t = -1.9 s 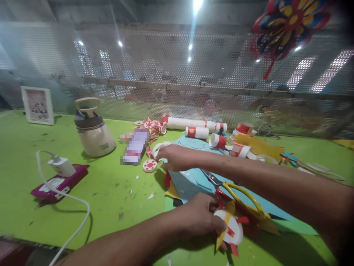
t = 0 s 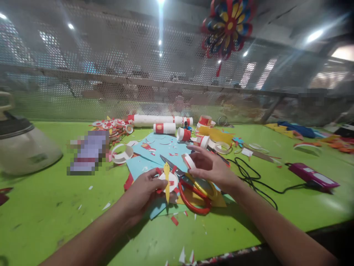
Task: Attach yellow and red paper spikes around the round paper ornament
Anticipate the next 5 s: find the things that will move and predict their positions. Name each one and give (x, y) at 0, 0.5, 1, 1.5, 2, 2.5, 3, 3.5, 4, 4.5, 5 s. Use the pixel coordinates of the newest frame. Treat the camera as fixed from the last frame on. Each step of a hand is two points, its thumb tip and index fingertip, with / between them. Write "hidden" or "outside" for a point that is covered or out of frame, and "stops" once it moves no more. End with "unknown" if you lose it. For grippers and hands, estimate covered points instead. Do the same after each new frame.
round white paper cap with red spots: (189, 163) (186, 167) (188, 167) (189, 168) (188, 168) (178, 176) (174, 180) (173, 181) (174, 181) (170, 179) (171, 179)
left hand: (172, 183)/(171, 173) (172, 181)/(170, 172) (173, 182)/(166, 171) (175, 183)/(166, 171) (169, 183)/(167, 170) (165, 171)/(172, 173) (166, 170)/(171, 178) (166, 171)/(170, 177) (177, 182)/(179, 172) (172, 181)/(177, 173) (174, 181)/(179, 175)
right hand: (191, 173)/(186, 149) (185, 180)/(181, 155) (184, 178)/(182, 155) (183, 180)/(186, 157) (182, 180)/(185, 159) (173, 187)/(176, 167) (167, 193)/(173, 172) (168, 193)/(173, 172) (170, 192)/(172, 172) (180, 177)/(181, 173) (177, 177)/(182, 183)

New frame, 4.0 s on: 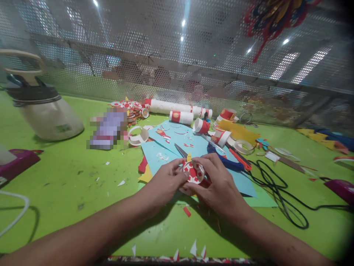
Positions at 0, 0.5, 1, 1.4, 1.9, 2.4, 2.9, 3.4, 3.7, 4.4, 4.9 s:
white paper base with yellow spikes and red tabs: (188, 167) (188, 175) (189, 175) (188, 175) (187, 176) (187, 176) (191, 172) (194, 172) (193, 172) (193, 175) (192, 176)
left hand: (198, 174)/(199, 164) (192, 171)/(198, 164) (194, 172)/(200, 167) (195, 171)/(200, 167) (192, 169)/(198, 168) (190, 170)/(198, 168) (193, 163)/(195, 153) (195, 166)/(194, 152) (197, 171)/(196, 155) (196, 177)/(200, 157) (192, 178)/(197, 160)
right hand: (187, 182)/(190, 162) (200, 169)/(200, 165) (196, 168)/(200, 176) (195, 170)/(201, 177) (192, 170)/(201, 177) (196, 165)/(200, 174) (202, 165)/(203, 171) (210, 176)/(209, 174) (209, 174)/(209, 177) (210, 178)/(207, 185) (209, 178)/(208, 191)

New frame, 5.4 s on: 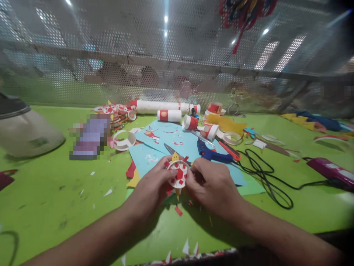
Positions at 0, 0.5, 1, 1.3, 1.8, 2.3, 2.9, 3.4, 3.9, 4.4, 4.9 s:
white paper base with yellow spikes and red tabs: (177, 176) (174, 180) (172, 181) (172, 180) (172, 186) (170, 174) (175, 173) (177, 173) (178, 174) (178, 176) (175, 175)
round white paper cap with red spots: (179, 174) (176, 175) (173, 173) (172, 173) (174, 178) (170, 169) (174, 168) (178, 170) (178, 171) (178, 172) (175, 172)
left hand: (178, 172)/(182, 159) (176, 169)/(180, 171) (176, 169)/(183, 172) (174, 170)/(180, 171) (176, 172)/(179, 175) (171, 164)/(175, 162) (176, 164)/(179, 157) (182, 166)/(178, 158) (184, 170)/(181, 161) (183, 171)/(183, 164) (183, 173)/(179, 159)
right hand: (190, 172)/(195, 183) (188, 172)/(192, 179) (180, 166)/(190, 179) (185, 170)/(183, 170) (183, 185)/(181, 183) (186, 174)/(186, 172) (184, 180)/(188, 188) (190, 173)/(193, 176) (190, 173)/(192, 181) (189, 174)/(192, 184) (184, 179)/(190, 185)

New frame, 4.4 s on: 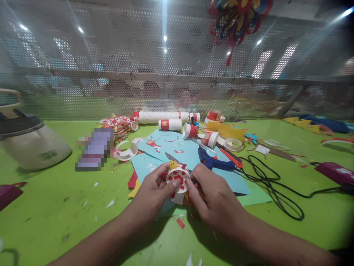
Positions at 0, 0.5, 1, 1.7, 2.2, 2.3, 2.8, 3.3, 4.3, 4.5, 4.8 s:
white paper base with yellow spikes and red tabs: (178, 184) (175, 183) (173, 183) (174, 186) (167, 180) (167, 181) (171, 181) stops
round white paper cap with red spots: (178, 180) (175, 180) (173, 182) (173, 188) (165, 176) (165, 177) (169, 177) stops
left hand: (183, 179)/(183, 171) (182, 180)/(178, 167) (186, 185)/(176, 169) (191, 192)/(177, 171) (175, 169)/(167, 163) (176, 170)/(168, 164) (185, 182)/(169, 156) (186, 183)/(169, 154) (184, 183)/(168, 149) (184, 183)/(169, 150) (184, 184)/(171, 152)
right hand: (189, 182)/(192, 192) (184, 187)/(190, 193) (178, 203)/(185, 198) (188, 180)/(188, 188) (179, 186)/(181, 192) (178, 187)/(181, 195) (183, 190)/(187, 197) (183, 189)/(186, 197) (185, 189)/(191, 196) (187, 182)/(189, 190) (186, 183)/(189, 190)

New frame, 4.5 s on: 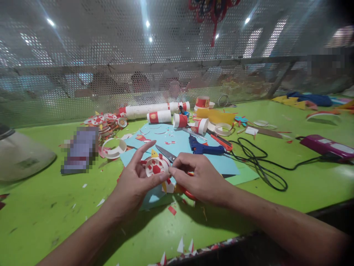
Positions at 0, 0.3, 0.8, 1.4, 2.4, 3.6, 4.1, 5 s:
left hand: (168, 172)/(155, 142) (169, 173)/(156, 144) (172, 175)/(157, 144) (170, 172)/(157, 145) (168, 169)/(161, 150) (167, 169)/(150, 141) (170, 169)/(155, 143) (170, 169)/(165, 152)
right hand: (173, 171)/(175, 179) (172, 172)/(175, 179) (170, 173)/(171, 169) (171, 174)/(166, 168) (170, 177)/(168, 169) (171, 174)/(172, 176) (173, 171)/(174, 170) (169, 172)/(174, 170)

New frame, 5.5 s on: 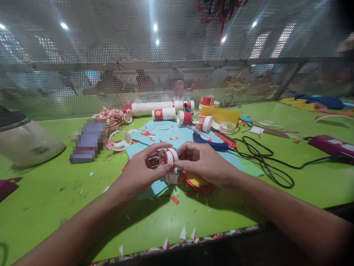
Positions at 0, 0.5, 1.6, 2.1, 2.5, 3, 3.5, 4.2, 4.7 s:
white paper base with yellow spikes and red tabs: (173, 161) (174, 162) (170, 161) (169, 161) (169, 162) (168, 161) (166, 160) (165, 162) (166, 164)
left hand: (174, 165)/(171, 147) (173, 163)/(173, 144) (172, 158)/(169, 143) (171, 158)/(168, 144) (172, 158)/(168, 144) (173, 159)/(168, 142) (170, 156)/(167, 139) (171, 162)/(167, 140) (174, 166)/(170, 140)
right hand: (175, 166)/(178, 160) (174, 166)/(179, 159) (173, 164)/(181, 167) (175, 168)/(180, 179) (176, 169)/(180, 181) (178, 168)/(181, 179) (175, 164)/(178, 174) (172, 166)/(176, 177) (173, 155)/(176, 162)

